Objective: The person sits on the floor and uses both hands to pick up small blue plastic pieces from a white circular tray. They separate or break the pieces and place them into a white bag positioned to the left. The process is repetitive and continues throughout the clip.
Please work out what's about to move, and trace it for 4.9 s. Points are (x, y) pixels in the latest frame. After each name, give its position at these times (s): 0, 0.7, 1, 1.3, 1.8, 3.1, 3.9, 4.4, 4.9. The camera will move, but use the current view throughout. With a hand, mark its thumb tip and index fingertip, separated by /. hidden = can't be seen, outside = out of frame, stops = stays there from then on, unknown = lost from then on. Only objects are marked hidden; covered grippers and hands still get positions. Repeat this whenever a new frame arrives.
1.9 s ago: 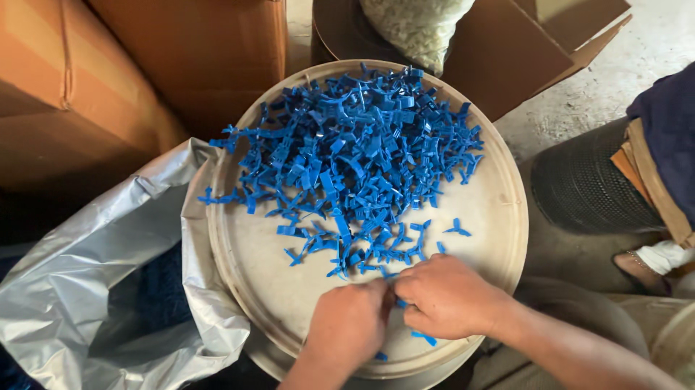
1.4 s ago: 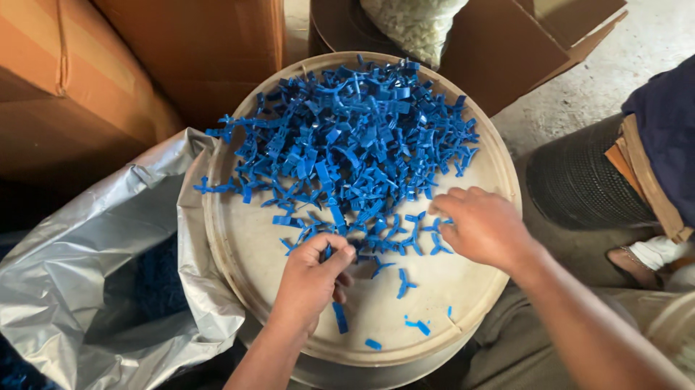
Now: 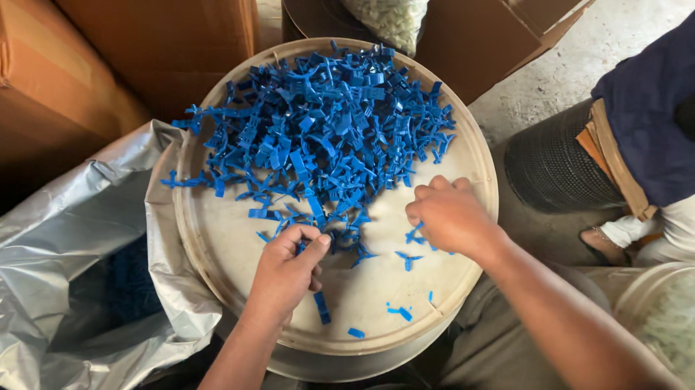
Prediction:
handful of blue plastic pieces: (303, 248) (313, 259) (317, 263) (278, 250) (343, 266) (330, 270) (320, 265) (314, 261) (323, 269)
left hand: (327, 240)/(325, 247) (357, 283)/(354, 286) (323, 239)/(326, 241) (296, 232)/(289, 232) (368, 267)/(357, 280) (351, 271)/(346, 274) (293, 224)/(286, 244) (341, 261)/(328, 272) (341, 280)/(340, 272)
right hand: (428, 230)/(416, 224) (399, 268)/(408, 256) (369, 256)/(366, 231) (395, 279)/(375, 247) (372, 265)/(365, 239) (390, 270)/(391, 263) (348, 252)/(332, 234) (356, 271)/(350, 261) (359, 271)/(343, 229)

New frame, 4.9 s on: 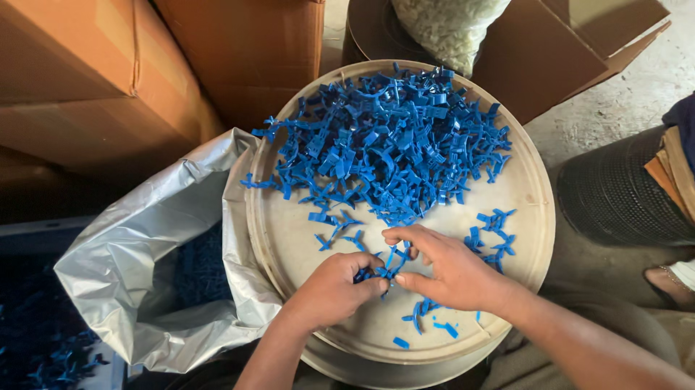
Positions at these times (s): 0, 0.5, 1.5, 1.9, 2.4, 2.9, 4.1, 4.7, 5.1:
handful of blue plastic pieces: (367, 275) (361, 271) (381, 259) (362, 278) (381, 278) (371, 271) hidden (389, 290) (353, 283)
left hand: (384, 287)/(383, 280) (386, 292)/(386, 264) (386, 261)/(381, 265) (374, 258)/(372, 262) (394, 275)/(391, 294) (396, 275)/(387, 283) (385, 253)/(387, 265) (410, 290)/(396, 305) (364, 240)/(364, 253)
right hand: (403, 281)/(390, 239) (403, 272)/(393, 239) (395, 282)/(389, 262) (410, 266)/(396, 221) (412, 271)/(396, 232) (402, 284)/(384, 240) (427, 235)/(409, 232) (424, 226)/(433, 199) (401, 256)/(392, 238)

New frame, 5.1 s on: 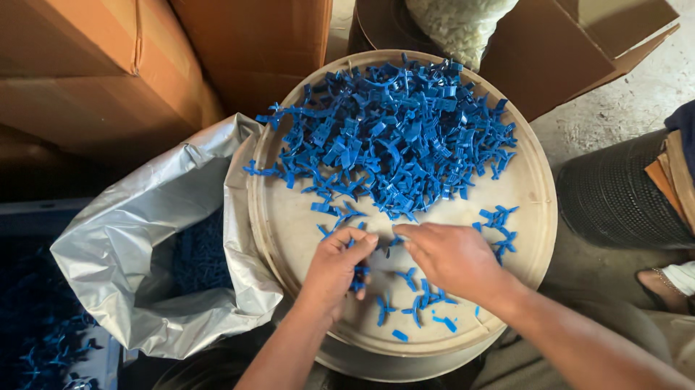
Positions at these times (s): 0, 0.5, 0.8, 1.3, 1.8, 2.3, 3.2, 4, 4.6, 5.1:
handful of blue plastic pieces: (357, 276) (319, 251) (303, 245) (340, 262) hidden hidden (360, 296) (339, 261) (376, 265) (388, 265)
left hand: (370, 233)/(369, 247) (320, 208)/(321, 212) (299, 202)/(300, 208) (356, 227)/(355, 239) (382, 243)/(377, 261) (396, 300)/(386, 299) (380, 247)/(382, 263) (348, 236)/(348, 236) (413, 272)/(404, 253) (412, 267)/(403, 273)
right hand: (407, 251)/(398, 232) (416, 280)/(418, 270) (391, 258)/(397, 250) (406, 239)/(415, 219) (408, 246)/(414, 240) (410, 294)/(407, 258) (397, 278)/(400, 266) (404, 302)/(402, 285) (399, 247)/(387, 248) (404, 247)/(394, 244)

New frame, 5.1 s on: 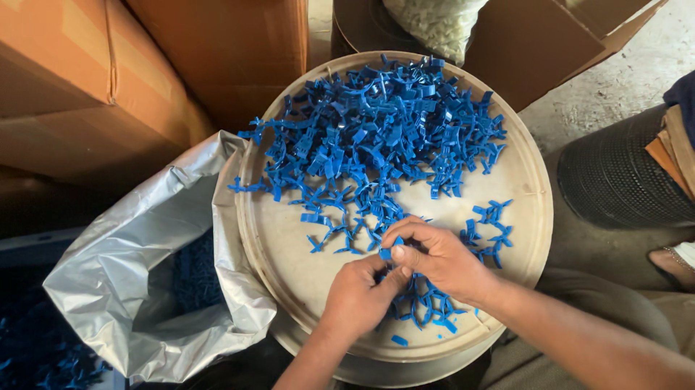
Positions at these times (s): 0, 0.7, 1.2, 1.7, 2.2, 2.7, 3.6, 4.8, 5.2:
left hand: (407, 272)/(399, 278) (374, 250)/(380, 264) (310, 238)/(315, 243) (273, 244)/(252, 230) (372, 270)/(360, 235) (327, 234)/(313, 224) (346, 244)/(342, 243) (337, 270)/(330, 273) (348, 294)/(339, 288)
right hand: (395, 253)/(387, 249) (385, 282)/(391, 280) (428, 271)/(427, 253) (401, 244)/(400, 237) (384, 250)/(383, 238) (383, 292)/(385, 280) (381, 296)/(374, 291) (392, 301)/(409, 291) (380, 253)/(379, 234)

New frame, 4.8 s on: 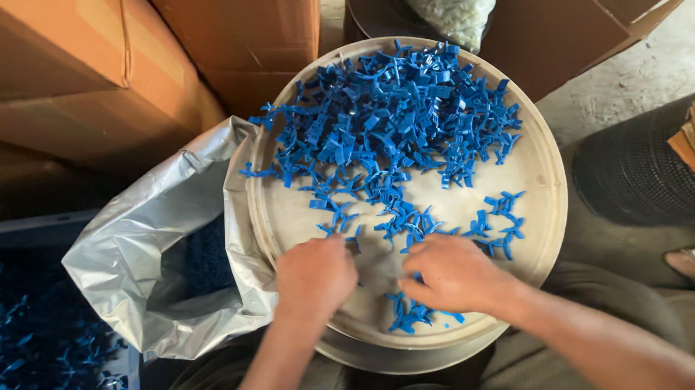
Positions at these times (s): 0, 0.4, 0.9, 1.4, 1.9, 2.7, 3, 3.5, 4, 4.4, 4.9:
handful of blue plastic pieces: hidden hidden (366, 258) (368, 237) (333, 230) (348, 230) (354, 229) (352, 254) (380, 238) (329, 212) (269, 231)
left hand: (346, 258)/(339, 260) (357, 282)/(347, 276) (377, 265)/(379, 265) (387, 238)/(391, 245) (354, 220)/(353, 226) (387, 237)/(373, 246) (365, 233)/(369, 234) (383, 246)/(378, 246) (394, 242)/(397, 246) (340, 213)/(336, 198) (258, 199)/(259, 200)
right hand: (400, 291)/(418, 282) (390, 242)/(389, 224) (416, 230)/(416, 229) (394, 249)/(385, 241) (423, 232)/(432, 227) (412, 276)/(419, 284) (431, 224)/(434, 222) (410, 246)/(413, 239) (403, 258)/(391, 231) (457, 247)/(447, 227) (446, 269)/(445, 256)

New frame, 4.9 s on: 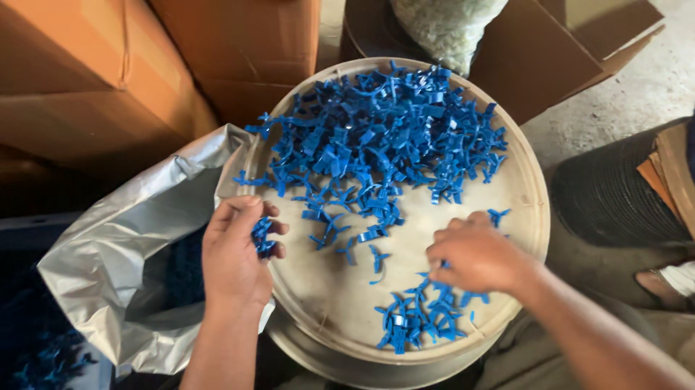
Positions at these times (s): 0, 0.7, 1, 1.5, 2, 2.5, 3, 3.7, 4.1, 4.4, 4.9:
handful of blue plastic pieces: (263, 236) (265, 241) (263, 240) (279, 222) (353, 274) (278, 242) (254, 242) (315, 272) (339, 283) (309, 262) hidden
left hand: (252, 203)/(254, 204) (258, 204)/(259, 209) (260, 203)/(257, 208) (301, 208)/(299, 211) (353, 231)/(364, 241) (275, 202)/(274, 204) (254, 204)/(254, 199) (319, 222)/(325, 232) (342, 241)/(346, 253) (316, 229)/(318, 232) (387, 264)/(362, 242)
right hand: (436, 278)/(436, 266) (440, 227)/(430, 218) (402, 231)/(379, 213) (401, 277)/(410, 262) (390, 240)/(379, 224) (351, 275)/(339, 244) (389, 242)/(381, 226) (367, 279)/(362, 270) (377, 232)/(370, 206) (384, 283)/(374, 276) (396, 234)/(387, 232)

